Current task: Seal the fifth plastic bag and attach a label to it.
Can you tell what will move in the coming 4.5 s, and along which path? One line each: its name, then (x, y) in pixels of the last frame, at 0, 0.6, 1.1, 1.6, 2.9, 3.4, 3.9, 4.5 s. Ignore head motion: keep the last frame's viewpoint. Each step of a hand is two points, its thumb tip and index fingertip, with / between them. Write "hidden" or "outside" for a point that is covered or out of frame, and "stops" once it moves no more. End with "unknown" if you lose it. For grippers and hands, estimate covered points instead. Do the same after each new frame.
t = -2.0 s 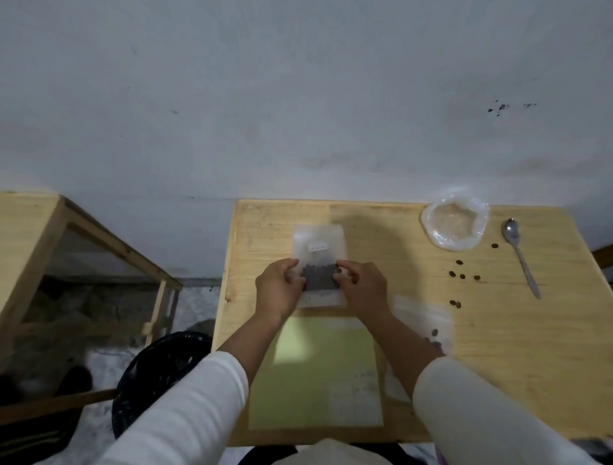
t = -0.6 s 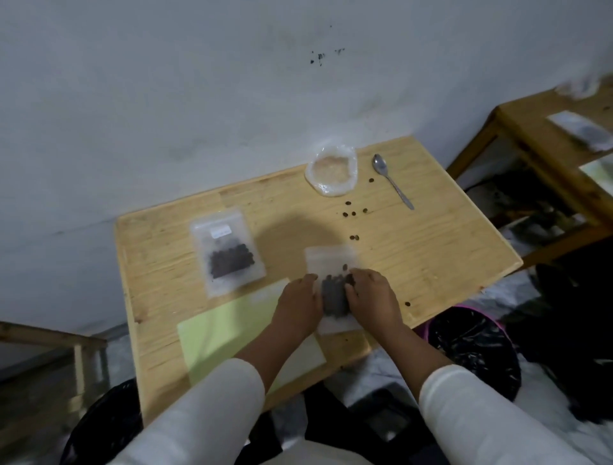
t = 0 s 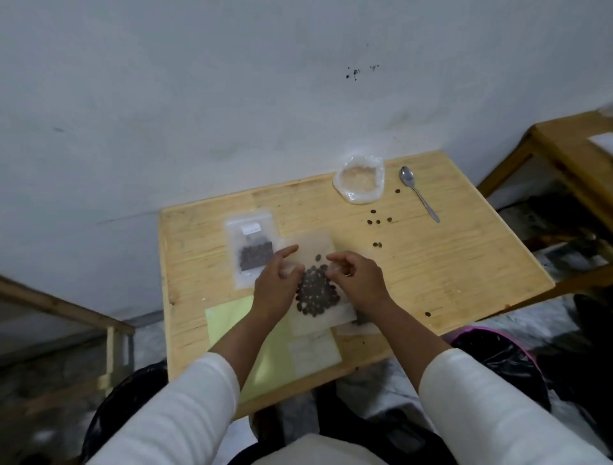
zip bag of coffee beans: (315, 285) (256, 321) (237, 319) (219, 313) (213, 269) (241, 239) (238, 239) (238, 244)
zip bag of coffee beans: (357, 320) (357, 320) (357, 320) (357, 320) (357, 320) (357, 320) (357, 320) (332, 284)
small white label: hidden hidden (251, 275) (228, 266) (210, 235) (240, 220) (239, 225) (242, 226)
left hand: (301, 263)/(299, 246) (251, 294)/(252, 276) (237, 289)/(233, 264) (226, 269)/(222, 248) (197, 236)/(201, 223) (230, 251)/(220, 239) (237, 251)/(232, 237) (306, 269)/(306, 251)
right hand: (328, 268)/(326, 255) (320, 317)/(318, 311) (266, 269)/(272, 265) (242, 257)/(241, 255) (248, 255)/(242, 239) (275, 240)/(268, 230) (256, 263)/(262, 253) (344, 265)/(347, 250)

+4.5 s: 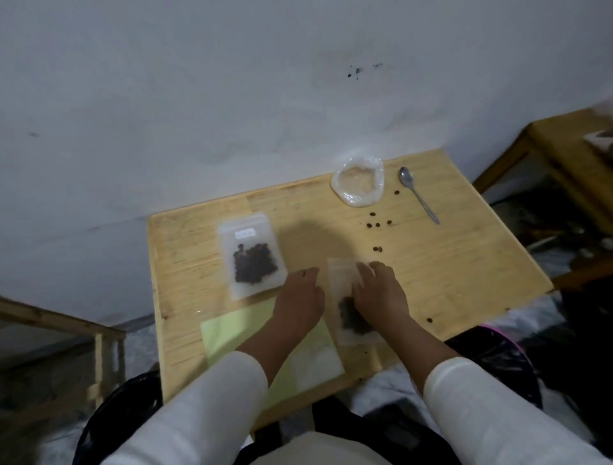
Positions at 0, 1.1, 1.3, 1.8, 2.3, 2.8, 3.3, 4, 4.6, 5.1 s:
zip bag of coffee beans: (352, 304) (313, 303) (290, 313) (280, 328) (270, 308) (261, 294) (255, 287) (257, 269) (266, 250) (261, 255)
small white label: hidden hidden hidden (323, 304) (265, 266) (257, 251) (248, 244) (251, 233) (261, 221) (256, 235)
left hand: (319, 282)/(318, 262) (309, 285)/(308, 258) (281, 297)/(277, 272) (270, 313)/(264, 282) (256, 297)/(247, 258) (238, 264)/(234, 244) (233, 254)/(229, 235) (229, 228)/(229, 223) (254, 253)/(237, 237) (256, 261)/(252, 255)
right hand: (357, 277)/(360, 262) (337, 291)/(332, 274) (329, 330)/(328, 315) (331, 311)/(332, 309) (272, 272)/(273, 270) (258, 255)/(257, 245) (263, 268)/(249, 250) (283, 241)/(258, 227) (274, 244)/(277, 223) (270, 265)/(269, 254)

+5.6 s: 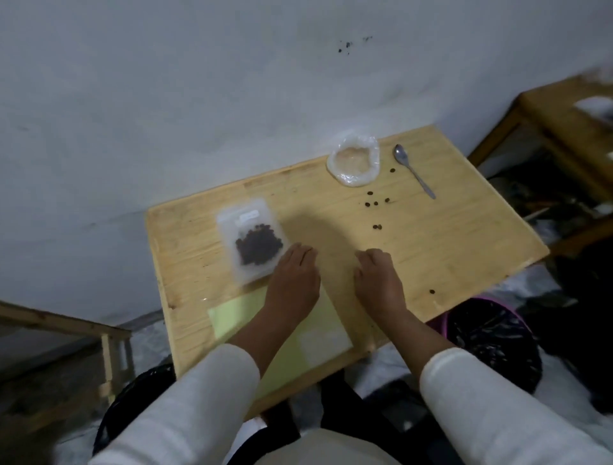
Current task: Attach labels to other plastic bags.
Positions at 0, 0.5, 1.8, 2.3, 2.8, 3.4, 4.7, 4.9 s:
left hand: (312, 275)/(311, 257) (375, 286)/(362, 263) (369, 248)/(354, 228) (368, 234)/(349, 216) (366, 235)/(349, 216) (365, 235)/(348, 215) (366, 216)/(349, 198) (367, 215)/(348, 198)
right hand: (360, 268)/(358, 253) (439, 302)/(432, 292) (396, 266)/(399, 265) (395, 228)/(390, 224) (388, 231)/(386, 222) (402, 222)/(398, 223) (407, 202)/(402, 201) (400, 203)/(396, 199)

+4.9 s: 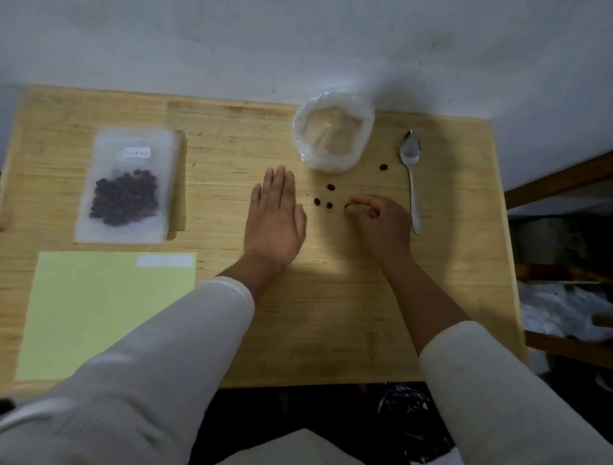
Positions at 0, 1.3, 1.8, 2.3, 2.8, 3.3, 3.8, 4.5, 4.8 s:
left hand: (298, 203)/(286, 170) (301, 206)/(287, 174) (301, 206)/(288, 173) (299, 205)/(287, 173) (299, 205)/(287, 173) (299, 205)/(286, 175) (358, 214)/(352, 188) (363, 211)/(357, 181) (361, 211)/(357, 182)
right hand: (350, 205)/(351, 196) (333, 202)/(332, 199) (320, 198)/(317, 189) (341, 182)/(340, 187) (331, 188)/(332, 179) (338, 193)/(336, 193) (390, 177)/(379, 176) (384, 167)/(380, 166) (381, 170)/(379, 171)

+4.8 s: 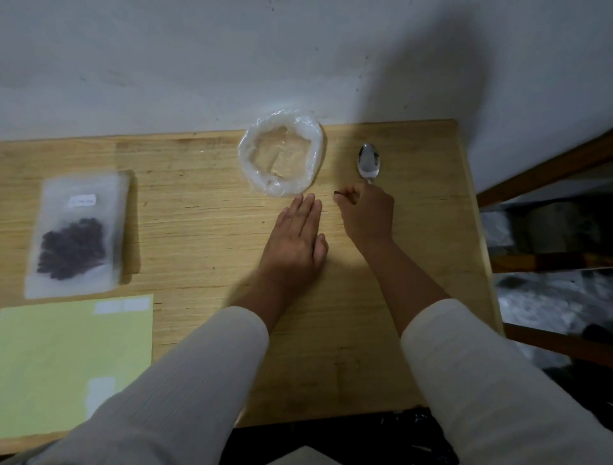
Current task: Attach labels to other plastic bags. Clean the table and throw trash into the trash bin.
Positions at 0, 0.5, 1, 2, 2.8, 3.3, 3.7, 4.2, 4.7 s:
rolled-down clear plastic bag: (282, 152) (282, 152) (282, 152) (282, 152) (282, 152) (282, 152) (283, 155) (324, 179) (488, 360)
coffee bean: (337, 193) (366, 249) (488, 396) hidden hidden hidden hidden hidden hidden
left hand: (318, 237)/(315, 205) (323, 254)/(324, 219) (439, 361)/(461, 326) (480, 419)/(498, 383) (313, 255)/(323, 228) (241, 242)/(234, 212) (241, 242)/(234, 211) (259, 250)/(260, 217) (377, 360)/(388, 320)
right hand: (337, 192)/(338, 192) (362, 252)/(364, 250) (482, 396)/(485, 394) outside (415, 296)/(447, 269) (292, 213)/(308, 180) (292, 193)/(294, 179) (315, 221)/(320, 216) (451, 388)/(456, 383)

